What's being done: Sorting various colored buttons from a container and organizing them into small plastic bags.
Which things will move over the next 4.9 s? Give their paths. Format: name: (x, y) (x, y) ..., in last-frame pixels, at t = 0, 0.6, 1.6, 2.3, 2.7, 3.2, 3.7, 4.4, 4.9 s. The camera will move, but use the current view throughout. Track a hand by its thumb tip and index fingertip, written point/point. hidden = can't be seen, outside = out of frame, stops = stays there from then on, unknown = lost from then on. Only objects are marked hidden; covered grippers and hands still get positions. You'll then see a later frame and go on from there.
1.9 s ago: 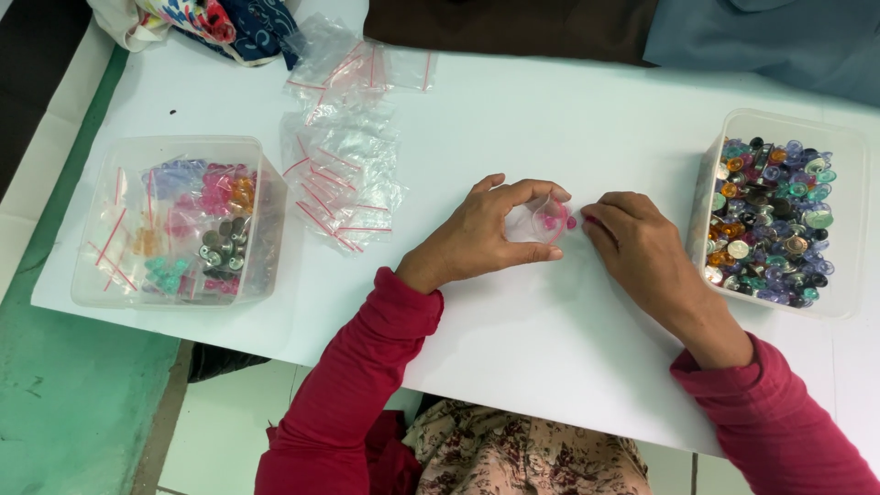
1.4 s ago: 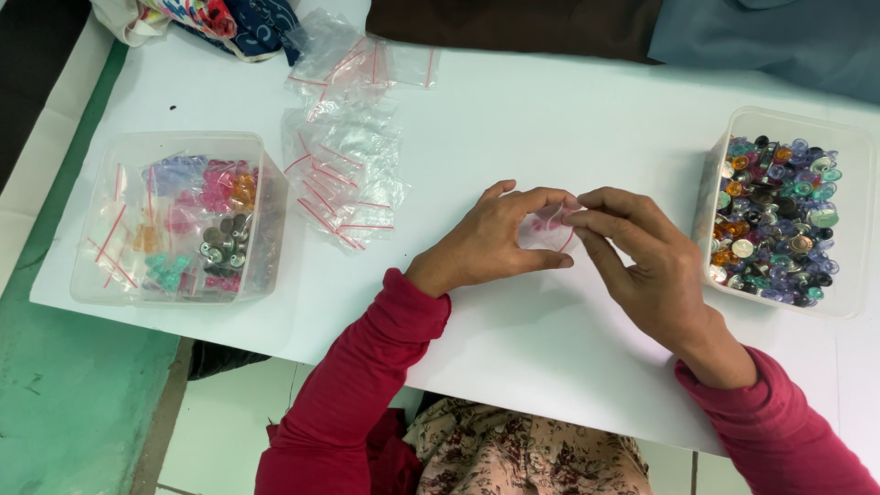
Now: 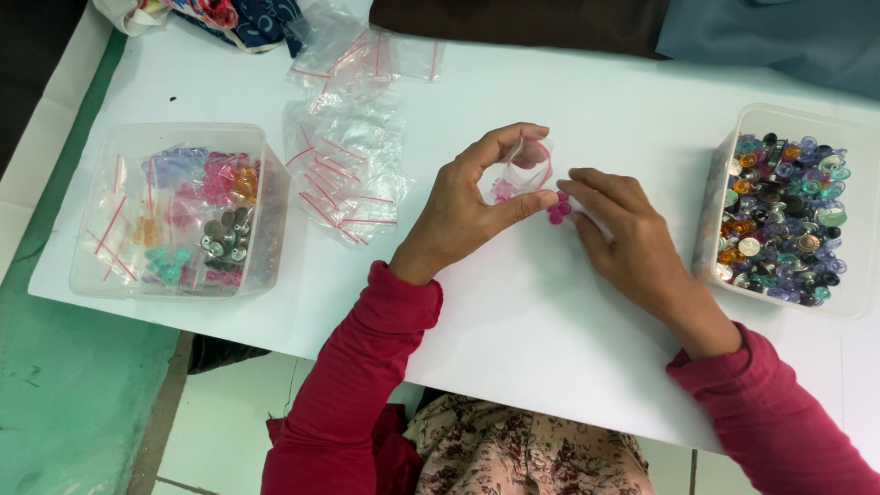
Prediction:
small clear zip bag with red seal: (521, 173) (541, 208) (526, 185) (547, 198) (555, 199) (592, 202) (608, 194) (583, 211) (569, 213)
bunch of pink buttons: (558, 208) (590, 203) (508, 202) (524, 217) (534, 212) (580, 225) (589, 232) (570, 235) (554, 241)
left hand: (555, 206)/(543, 131) (565, 242)/(565, 182) (558, 215)/(552, 149) (583, 231)/(563, 182) (596, 223)/(559, 169) (579, 214)/(569, 214) (578, 222)/(572, 217) (568, 209)/(561, 203) (560, 207)/(553, 205)
right hand: (580, 213)/(564, 186) (587, 207)/(580, 187) (560, 223)/(546, 218) (613, 203)/(605, 183) (555, 227)/(563, 224) (585, 215)/(592, 214) (593, 205)/(589, 209) (588, 214)/(584, 219) (567, 233)/(565, 235)

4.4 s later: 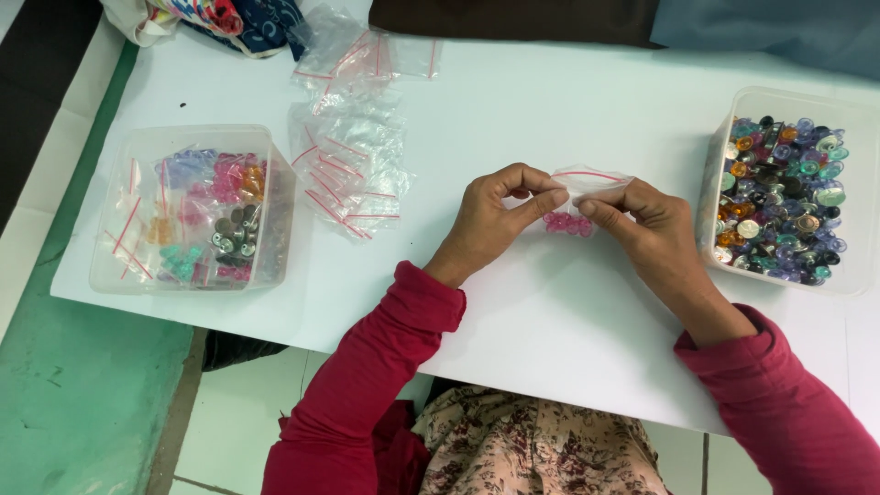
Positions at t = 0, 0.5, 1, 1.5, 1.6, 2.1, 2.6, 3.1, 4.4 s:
small clear zip bag with red seal: (580, 199) (562, 201) (544, 204) (539, 203) (541, 202) (539, 224) (539, 234) (516, 214) (186, 244)
bunch of pink buttons: (567, 223) (544, 226) (536, 228) (533, 230) (534, 231) (534, 242) (537, 253) (517, 248) (184, 249)
left hand: (564, 197)/(558, 192) (556, 195)/(550, 195) (549, 202)/(542, 206) (538, 205)/(534, 209) (540, 209)/(535, 205) (548, 210)/(544, 209) (544, 215)/(539, 221) (512, 189)/(513, 198) (42, 261)/outside
right hand: (584, 202)/(581, 207) (564, 222)/(564, 224) (563, 212)/(557, 213) (571, 206)/(568, 206) (575, 201)/(569, 204) (552, 218)/(549, 209) (564, 219)/(565, 212) (511, 256)/(513, 251) (185, 213)/(161, 175)

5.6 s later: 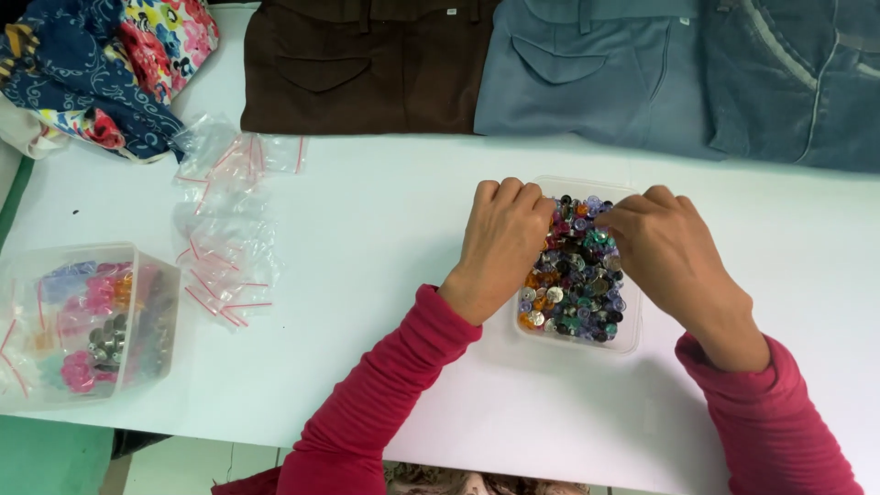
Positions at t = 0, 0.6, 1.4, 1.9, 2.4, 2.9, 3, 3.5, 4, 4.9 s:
translucent teal button: hidden hidden hidden hidden (438, 276) (347, 277) stops
translucent teal button: hidden hidden hidden hidden (449, 277) (418, 292) stops
translucent teal button: hidden hidden hidden hidden hidden hidden hidden hidden (441, 253) (397, 266)
left hand: (538, 220)/(542, 217) (548, 235)/(573, 219) (529, 239)/(541, 261) (552, 232)/(560, 248) (445, 277)/(442, 266) (521, 244)/(520, 241) (576, 253)/(559, 251) (571, 234)/(575, 250) (441, 261)/(433, 251) (542, 301)/(555, 315)
right hand: (619, 232)/(606, 225) (581, 258)/(582, 249) (614, 260)/(598, 231) (598, 258)/(588, 242) (468, 279)/(473, 271) (573, 237)/(570, 228) (614, 237)/(607, 229) (613, 230)/(602, 233) (464, 260)/(464, 255) (597, 303)/(589, 292)

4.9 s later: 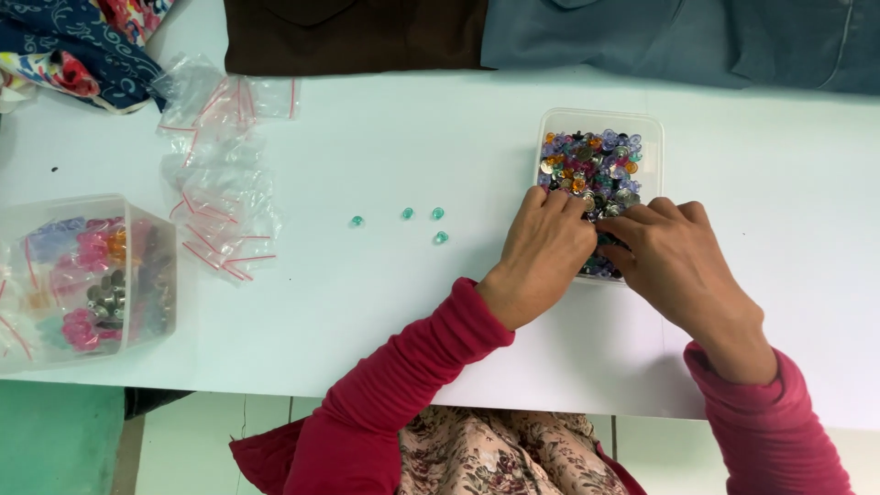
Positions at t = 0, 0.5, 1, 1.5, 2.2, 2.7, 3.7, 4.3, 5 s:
translucent teal button: hidden hidden (554, 231) (404, 215) stops
translucent teal button: hidden hidden (577, 220) (509, 226) (430, 233) stops
translucent teal button: hidden hidden hidden hidden hidden hidden (562, 228) (476, 211) (404, 212)
translucent teal button: hidden hidden hidden hidden hidden hidden hidden (563, 220) (427, 242)
left hand: (555, 245)/(569, 258) (551, 217)/(562, 238) (553, 227)/(546, 224) (400, 236)/(394, 224) (541, 254)/(552, 270) (528, 242)/(545, 260) (557, 238)/(552, 223) (474, 221)/(468, 210) (419, 217)/(412, 202)
right hand: (613, 244)/(604, 234) (608, 228)/(598, 215) (580, 226)/(576, 208) (441, 236)/(436, 226) (587, 251)/(603, 263) (594, 236)/(577, 222) (580, 233)/(564, 223) (570, 226)/(568, 212) (473, 217)/(473, 204)

